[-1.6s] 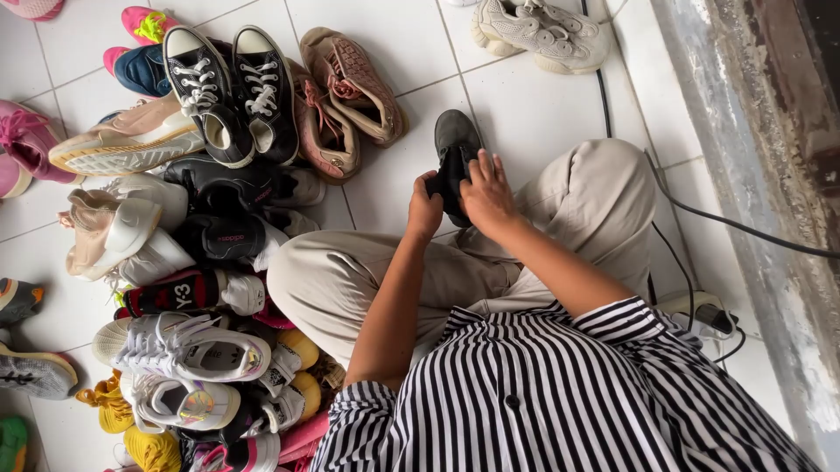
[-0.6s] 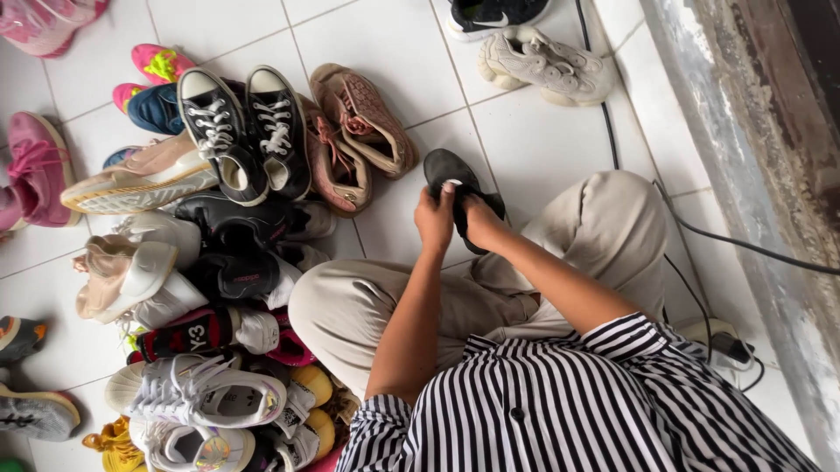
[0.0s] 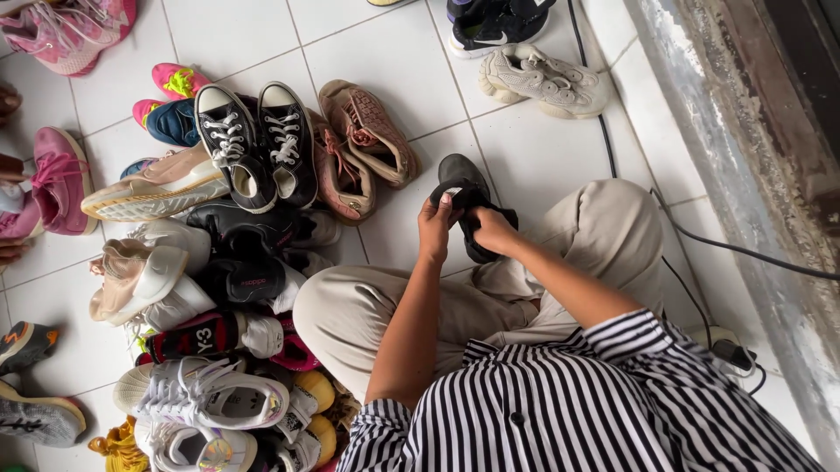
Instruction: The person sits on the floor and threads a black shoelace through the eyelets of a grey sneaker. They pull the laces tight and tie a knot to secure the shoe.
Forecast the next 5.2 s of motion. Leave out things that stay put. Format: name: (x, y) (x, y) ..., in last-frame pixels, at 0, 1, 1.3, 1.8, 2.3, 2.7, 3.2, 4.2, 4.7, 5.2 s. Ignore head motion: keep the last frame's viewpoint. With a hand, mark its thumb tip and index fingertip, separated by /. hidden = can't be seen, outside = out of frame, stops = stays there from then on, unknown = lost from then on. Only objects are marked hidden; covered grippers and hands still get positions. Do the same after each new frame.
black shoelace: hidden (465, 192) (461, 174) (456, 180) (449, 153) (468, 140) (467, 126) stops
left hand: (446, 193)/(451, 191) (445, 191)/(451, 199) (378, 196)/(385, 192) (365, 197)/(366, 187) (369, 158)/(374, 152) (489, 202)/(456, 191) (493, 246)/(475, 219) (476, 256)/(464, 228) (468, 246)/(455, 216) (461, 247)/(445, 251)
right hand: (473, 227)/(465, 214) (482, 179)/(477, 165) (531, 153)/(524, 146) (571, 161)/(567, 150) (545, 165)/(546, 159) (560, 160)/(564, 145) (499, 213)/(494, 198) (491, 225)/(482, 211) (505, 236)/(502, 220) (494, 243)/(493, 227)

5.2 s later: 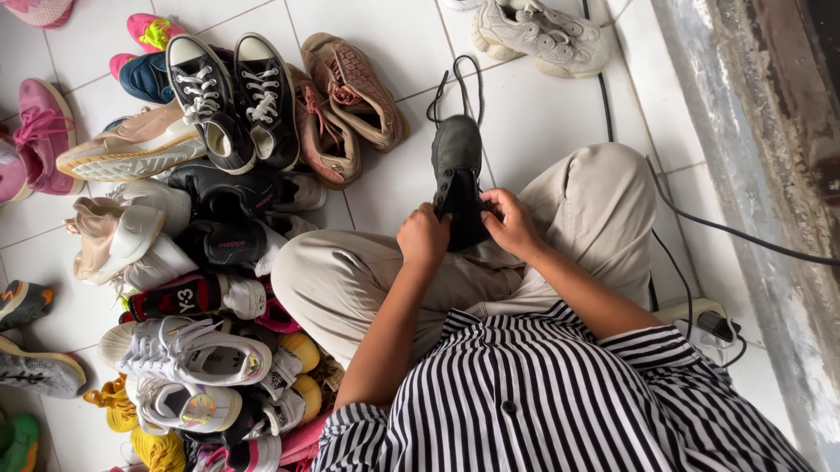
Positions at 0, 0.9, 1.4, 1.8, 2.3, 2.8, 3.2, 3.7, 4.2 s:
left hand: (449, 216)/(432, 220) (447, 165)/(450, 162) (460, 178)/(455, 180) (454, 182)/(451, 173) (457, 187)/(456, 173) (456, 187)/(455, 171) (453, 184)/(453, 171) (450, 177)/(450, 175) (447, 178)/(447, 176)
right hand: (482, 212)/(481, 195) (469, 180)/(459, 169) (454, 161)/(449, 159) (471, 157)/(465, 157) (473, 161)/(470, 165) (465, 163)/(464, 165) (462, 165)/(459, 166) (457, 169)/(449, 159) (460, 177)/(447, 157)

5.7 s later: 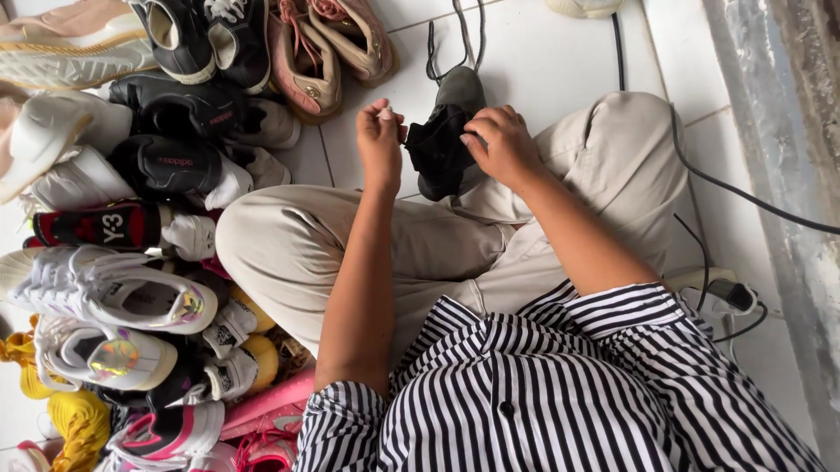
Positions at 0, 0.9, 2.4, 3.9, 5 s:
left hand: (384, 110)/(385, 103) (438, 107)/(432, 93) (444, 120)/(442, 126) (384, 60)/(390, 64) (425, 102)/(423, 117)
right hand: (464, 136)/(466, 128) (482, 71)/(476, 54) (469, 106)/(464, 107) (462, 120)/(457, 110) (456, 130)/(457, 110)

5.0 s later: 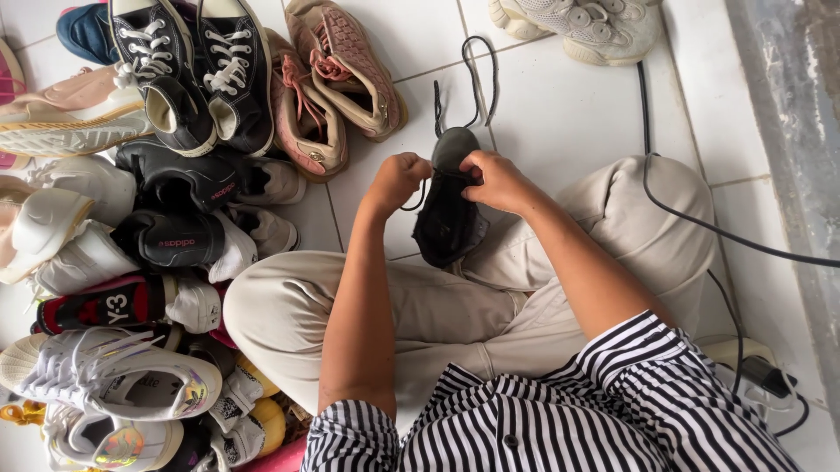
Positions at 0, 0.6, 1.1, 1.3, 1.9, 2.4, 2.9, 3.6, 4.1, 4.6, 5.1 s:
black shoelace: (462, 121) (430, 154) (390, 159) (409, 157) (446, 149) (450, 150) (451, 140) (457, 143) (512, 108) (535, 102) (523, 112)
left hand: (429, 164)/(427, 177) (315, 124)/(326, 140) (195, 158)/(211, 156) (224, 145)/(242, 142) (336, 140)/(286, 111) (426, 180)/(424, 179) (443, 158)/(444, 140) (469, 174)/(470, 175) (431, 156)/(446, 164) (422, 156)/(438, 160) (398, 134)/(414, 137)
right hand: (462, 192)/(463, 169) (474, 186)/(474, 167) (471, 183)/(466, 167) (473, 180)/(471, 156) (526, 146)/(504, 129) (520, 113)/(520, 109) (489, 132)/(473, 99) (450, 155)/(453, 163) (577, 67)/(568, 71) (645, 50)/(627, 52) (655, 45)/(625, 40)

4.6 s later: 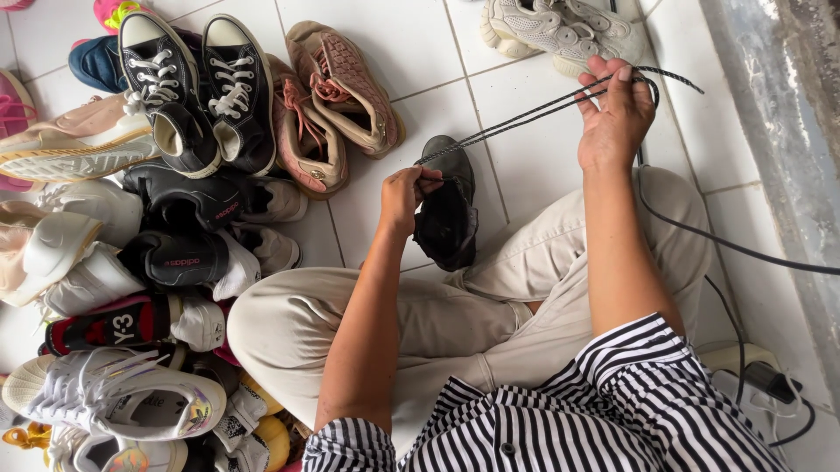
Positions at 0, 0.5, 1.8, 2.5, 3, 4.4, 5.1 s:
black shoelace: (525, 117) (513, 127) (471, 150) (471, 149) (470, 149) (468, 142) (518, 125)
left hand: (418, 171)/(433, 175) (394, 151)/(410, 153) (429, 177)/(424, 175) (424, 168)/(419, 170) (418, 170)/(415, 169) (456, 178)/(456, 172) (444, 171)/(444, 180)
right hand: (627, 65)/(610, 68) (635, 60)/(607, 56) (454, 191)/(464, 173) (458, 191)/(463, 171) (455, 187)/(462, 172) (441, 166)/(449, 165) (600, 69)/(590, 73)

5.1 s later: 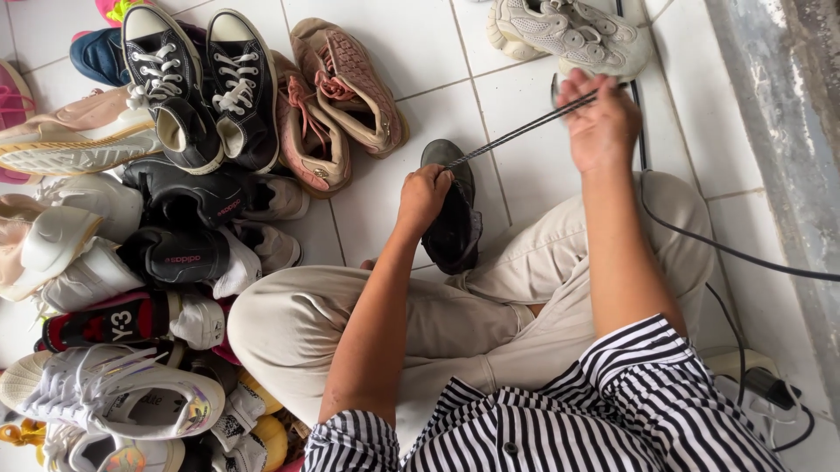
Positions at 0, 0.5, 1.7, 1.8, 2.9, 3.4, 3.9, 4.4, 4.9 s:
black shoelace: (522, 130) (511, 138) (514, 134) (511, 132) (434, 176) (442, 175) (449, 177) stops
left hand: (446, 174)/(446, 183) (439, 159)/(429, 137) (456, 184)/(446, 184) (451, 179)/(444, 177) (414, 186)/(397, 155) (414, 188)/(410, 190) (400, 190)/(391, 180) (422, 185)/(418, 198) (423, 180)/(420, 182)
right hand: (606, 76)/(596, 79) (547, 110)/(532, 117) (542, 105)/(539, 91) (544, 103)/(543, 85) (466, 168)/(457, 158) (495, 152)/(498, 146) (527, 140)/(537, 133) (467, 157)/(466, 155) (489, 157)/(489, 150)

